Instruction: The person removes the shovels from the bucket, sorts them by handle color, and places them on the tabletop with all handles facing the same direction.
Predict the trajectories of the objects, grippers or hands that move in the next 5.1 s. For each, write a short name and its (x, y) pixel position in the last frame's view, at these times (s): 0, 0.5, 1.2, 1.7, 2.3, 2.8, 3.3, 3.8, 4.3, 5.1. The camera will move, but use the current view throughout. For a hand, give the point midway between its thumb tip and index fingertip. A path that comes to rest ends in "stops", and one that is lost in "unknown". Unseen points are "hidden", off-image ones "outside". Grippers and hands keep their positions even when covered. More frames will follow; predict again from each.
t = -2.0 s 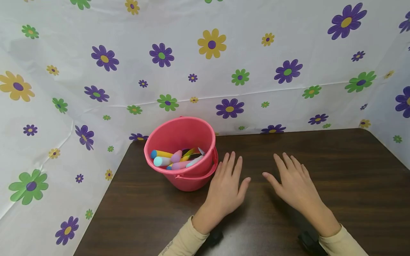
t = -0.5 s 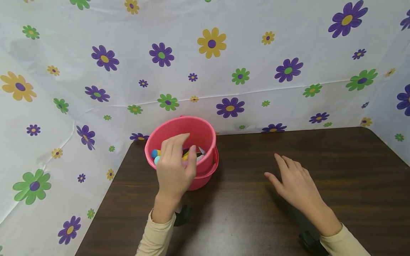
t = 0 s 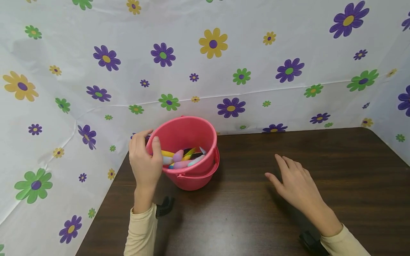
left hand: (153, 135) (145, 138) (150, 139) stops
right hand: (273, 167) (272, 167) (272, 167) (271, 168) (267, 155) (247, 143) (218, 139) (191, 141) (174, 148) (171, 154)

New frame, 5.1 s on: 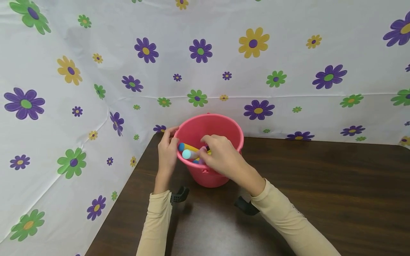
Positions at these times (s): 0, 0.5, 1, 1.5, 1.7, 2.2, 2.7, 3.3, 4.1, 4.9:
purple toy shovel with pink handle: (204, 149) (204, 150) (203, 151) (203, 150) (203, 150) (202, 148) (206, 141) (210, 143) (211, 141) (210, 139)
right hand: (199, 150) (199, 151) (199, 153) (198, 154) (196, 154) (196, 151) (204, 147) (212, 146) (212, 144) (208, 137)

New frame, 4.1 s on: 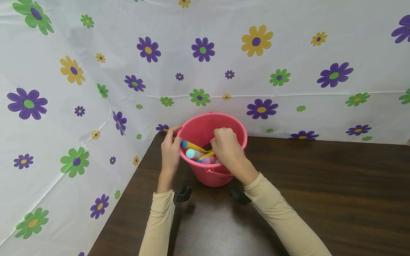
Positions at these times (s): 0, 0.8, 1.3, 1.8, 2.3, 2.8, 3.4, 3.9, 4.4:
purple toy shovel with pink handle: (213, 141) (213, 138) (219, 134) (225, 133) (234, 128) (252, 121) (270, 117) (278, 116) (286, 119)
right hand: (214, 144) (211, 137) (226, 135) (236, 132) (249, 127) (271, 121) (292, 117) (301, 115) (306, 116)

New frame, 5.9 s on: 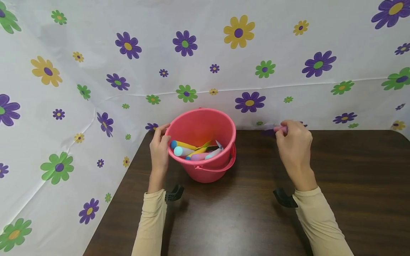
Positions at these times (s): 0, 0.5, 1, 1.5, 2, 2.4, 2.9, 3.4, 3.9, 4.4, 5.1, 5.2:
purple toy shovel with pink handle: (277, 129) (275, 133) (274, 135) (273, 142) (270, 146) (269, 148) (269, 151) (269, 152) (267, 159) stops
right hand: (284, 125) (281, 128) (279, 131) (278, 144) (277, 154) (272, 166) (271, 171) (270, 170) (266, 157) (257, 142) (246, 140) (243, 140)

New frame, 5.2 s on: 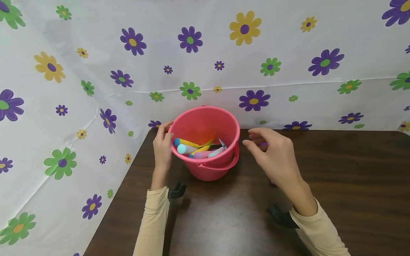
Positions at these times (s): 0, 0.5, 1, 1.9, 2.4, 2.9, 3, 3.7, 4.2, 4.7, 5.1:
light blue toy shovel with mint-tipped handle: (190, 150) (190, 150) (190, 150) (190, 150) (190, 150) (189, 150) (188, 149) (188, 148) (188, 148) (188, 146) (192, 140)
right hand: (247, 139) (231, 142) (213, 144) (191, 147) (187, 149) (183, 148) (182, 148) (178, 149) (180, 152) (182, 150) (187, 142)

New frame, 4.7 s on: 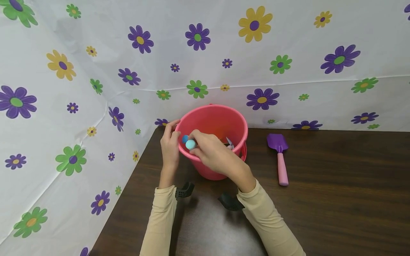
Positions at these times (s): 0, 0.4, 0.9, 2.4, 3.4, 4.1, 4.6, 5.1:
light blue toy shovel with mint-tipped handle: (194, 145) (198, 139) (208, 139) (244, 132) (241, 129) (242, 130) (247, 126) (259, 118)
right hand: (189, 149) (193, 142) (211, 131) (258, 117) (256, 131) (252, 132) (256, 125) (271, 115)

